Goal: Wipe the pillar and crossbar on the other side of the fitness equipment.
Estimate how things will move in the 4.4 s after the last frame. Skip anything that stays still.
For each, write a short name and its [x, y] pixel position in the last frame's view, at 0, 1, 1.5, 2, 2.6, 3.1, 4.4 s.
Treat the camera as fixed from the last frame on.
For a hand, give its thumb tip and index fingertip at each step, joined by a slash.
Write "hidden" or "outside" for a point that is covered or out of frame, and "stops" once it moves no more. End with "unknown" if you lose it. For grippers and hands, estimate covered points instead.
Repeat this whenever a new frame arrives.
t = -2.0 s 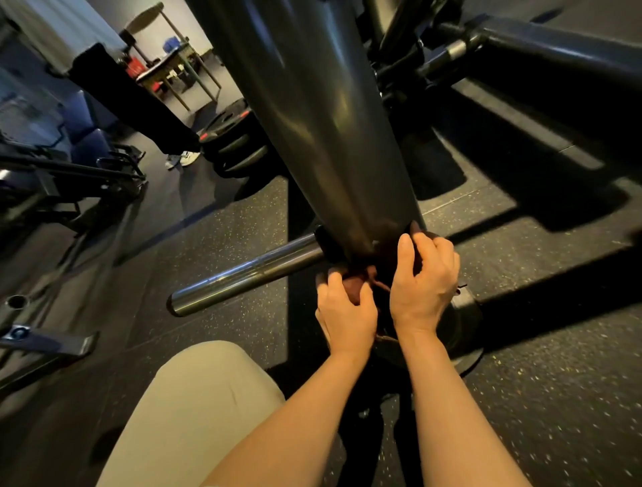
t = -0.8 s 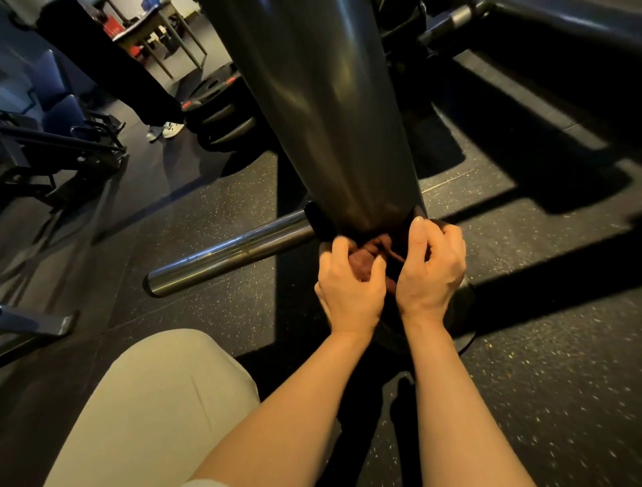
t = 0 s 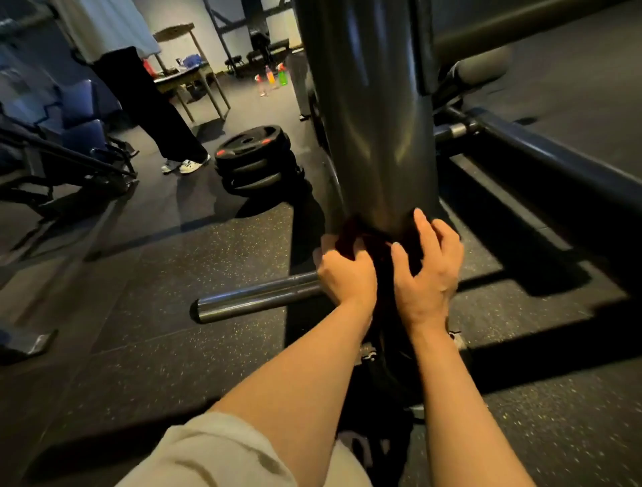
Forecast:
reddish-brown cleaning cloth: [359, 237] [356, 271] [398, 317] [412, 370] [403, 349] [401, 348] [374, 354]
left hand: [356, 244]/[342, 244] [366, 302]/[371, 281] [369, 323]/[378, 313] [373, 358]/[380, 348] [378, 360]/[378, 335] [377, 363]/[381, 342] [382, 360]/[373, 340]
right hand: [397, 243]/[415, 214] [367, 296]/[380, 268] [409, 330]/[396, 312] [417, 383]/[407, 371] [404, 365]/[399, 352] [407, 360]/[397, 349] [411, 375]/[427, 361]

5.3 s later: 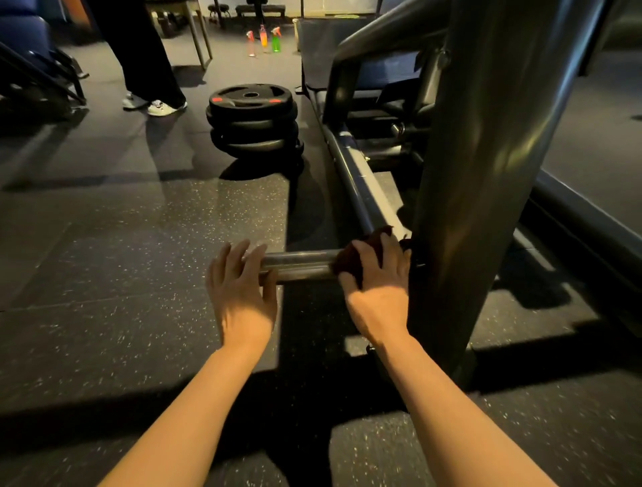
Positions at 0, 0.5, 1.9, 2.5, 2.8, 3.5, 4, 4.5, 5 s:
reddish-brown cleaning cloth: [363, 255] [376, 250] [228, 267] [368, 263] [326, 271] [296, 259] [335, 232] outside outside
left hand: [269, 276]/[261, 252] [247, 274]/[249, 256] [205, 285]/[207, 266] [308, 287]/[308, 261] [327, 290]/[320, 256] [286, 300]/[288, 270] [335, 240]/[347, 215] [496, 4]/outside outside
right hand: [340, 270]/[352, 239] [362, 250]/[364, 252] [218, 287]/[222, 252] [354, 276]/[366, 253] [329, 294]/[329, 257] [369, 302]/[375, 259] [346, 233]/[337, 199] outside outside

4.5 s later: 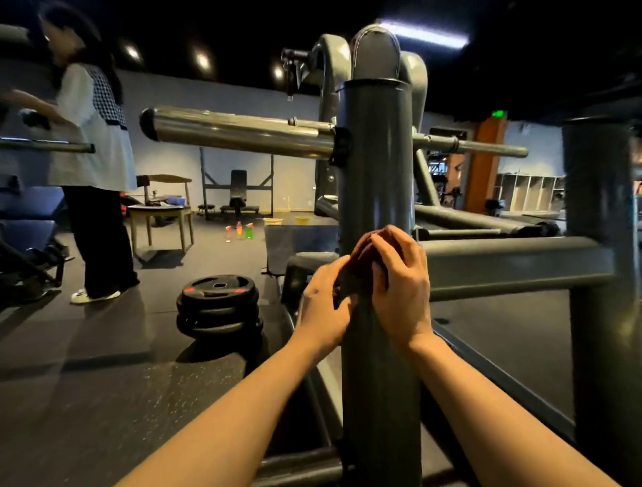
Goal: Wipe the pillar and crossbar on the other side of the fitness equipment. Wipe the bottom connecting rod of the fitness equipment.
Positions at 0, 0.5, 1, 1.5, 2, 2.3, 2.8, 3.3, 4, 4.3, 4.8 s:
reddish-brown cleaning cloth: [365, 257] [354, 147] [329, 124] [317, 124] [259, 119] [204, 133] [225, 107] [305, 133] [205, 116] [266, 104] [191, 76]
left hand: [350, 294]/[353, 255] [329, 155]/[322, 124] [289, 157]/[280, 137] [223, 147]/[233, 118] [191, 116]/[195, 95] [181, 107]/[195, 105] [221, 97]/[247, 107] [294, 142]/[314, 125] [193, 125]/[203, 103] [251, 115]/[267, 96] [183, 74]/[200, 72]
right hand: [379, 267]/[377, 239] [345, 167]/[345, 150] [331, 167]/[320, 130] [315, 148]/[306, 120] [266, 116]/[265, 118] [196, 145]/[203, 126] [239, 100]/[236, 104] [248, 126]/[279, 129] [171, 119]/[194, 120] [157, 114]/[182, 114] [172, 87]/[182, 47]

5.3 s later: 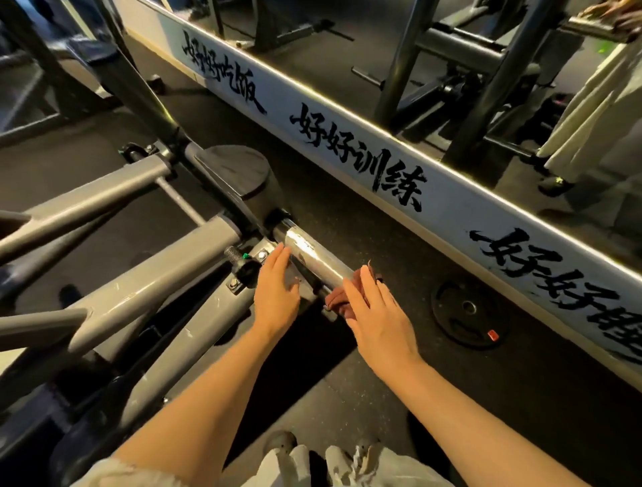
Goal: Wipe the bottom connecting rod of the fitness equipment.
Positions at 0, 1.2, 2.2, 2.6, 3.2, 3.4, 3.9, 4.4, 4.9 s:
reddish-brown cleaning cloth: [349, 293] [194, 198] [227, 209] [217, 214] [243, 228] [241, 224] [252, 236] stops
left hand: [294, 283]/[288, 246] [203, 204]/[194, 190] [228, 206]/[226, 203] [217, 214]/[216, 214] [250, 237]/[248, 230] [249, 238]/[243, 226] [253, 241]/[248, 230] [253, 230]/[251, 225] [256, 234]/[252, 227]
right hand: [347, 321]/[348, 274] [228, 199]/[232, 171] [236, 191]/[230, 167] [237, 198]/[225, 167] [245, 205]/[228, 169] [247, 202]/[231, 168] [249, 201]/[233, 167] [273, 255]/[250, 225] [284, 244]/[256, 222]

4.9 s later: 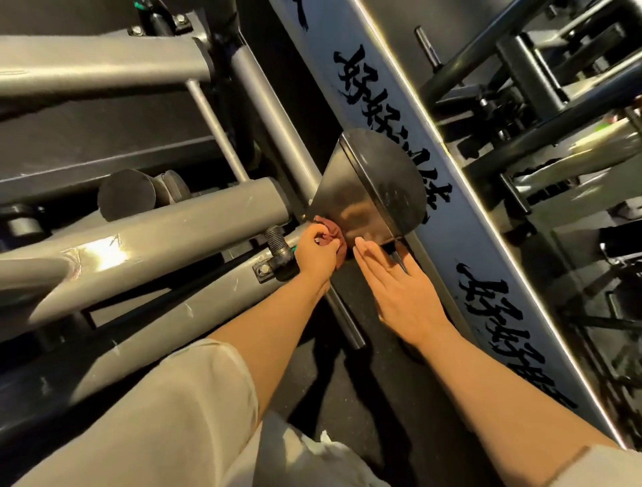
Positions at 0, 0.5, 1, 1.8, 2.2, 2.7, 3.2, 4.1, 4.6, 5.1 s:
reddish-brown cleaning cloth: [331, 239] [329, 266] [323, 224] [324, 233] [338, 192] [313, 218] [243, 256] [238, 200] [254, 190] [240, 156]
left hand: [335, 243]/[336, 234] [327, 261]/[323, 254] [331, 237]/[325, 224] [329, 236]/[326, 226] [348, 202]/[339, 182] [314, 218]/[313, 209] [230, 250]/[244, 245] [216, 242]/[197, 196] [217, 235]/[198, 190] [197, 185]/[187, 176]
right hand: [385, 285]/[361, 244] [385, 285]/[358, 255] [383, 310]/[358, 260] [382, 299]/[358, 259] [380, 282]/[359, 251] [385, 282]/[361, 252] [241, 269]/[240, 232] [240, 239]/[225, 212] [255, 218]/[243, 196] [242, 177]/[232, 167]

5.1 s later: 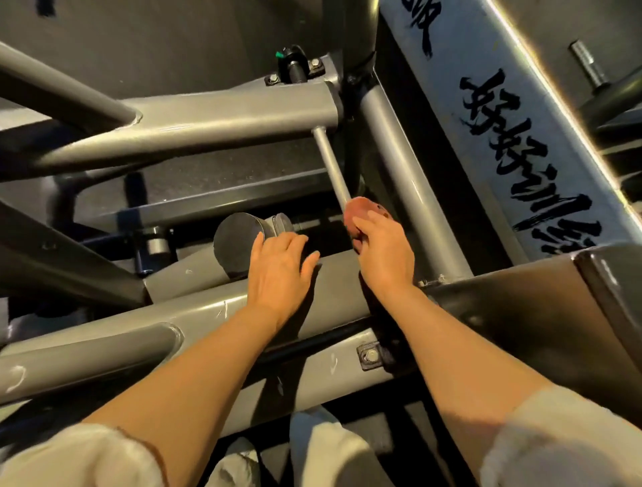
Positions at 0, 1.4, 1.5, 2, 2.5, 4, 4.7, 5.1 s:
reddish-brown cleaning cloth: [363, 217] [317, 132] [317, 134] [348, 216] [326, 162] [273, 288] [209, 304] [226, 299]
left hand: [314, 253]/[304, 238] [305, 249]/[292, 234] [305, 248]/[292, 236] [306, 250]/[296, 241] [306, 248]/[295, 237] [235, 387]/[213, 344] [225, 401]/[200, 329] [226, 403]/[205, 328]
right hand: [363, 241]/[353, 228] [320, 156]/[311, 139] [320, 165]/[312, 146] [349, 240]/[340, 228] [330, 190]/[327, 168] [277, 341]/[253, 298] [244, 347]/[213, 316] [231, 352]/[210, 315]

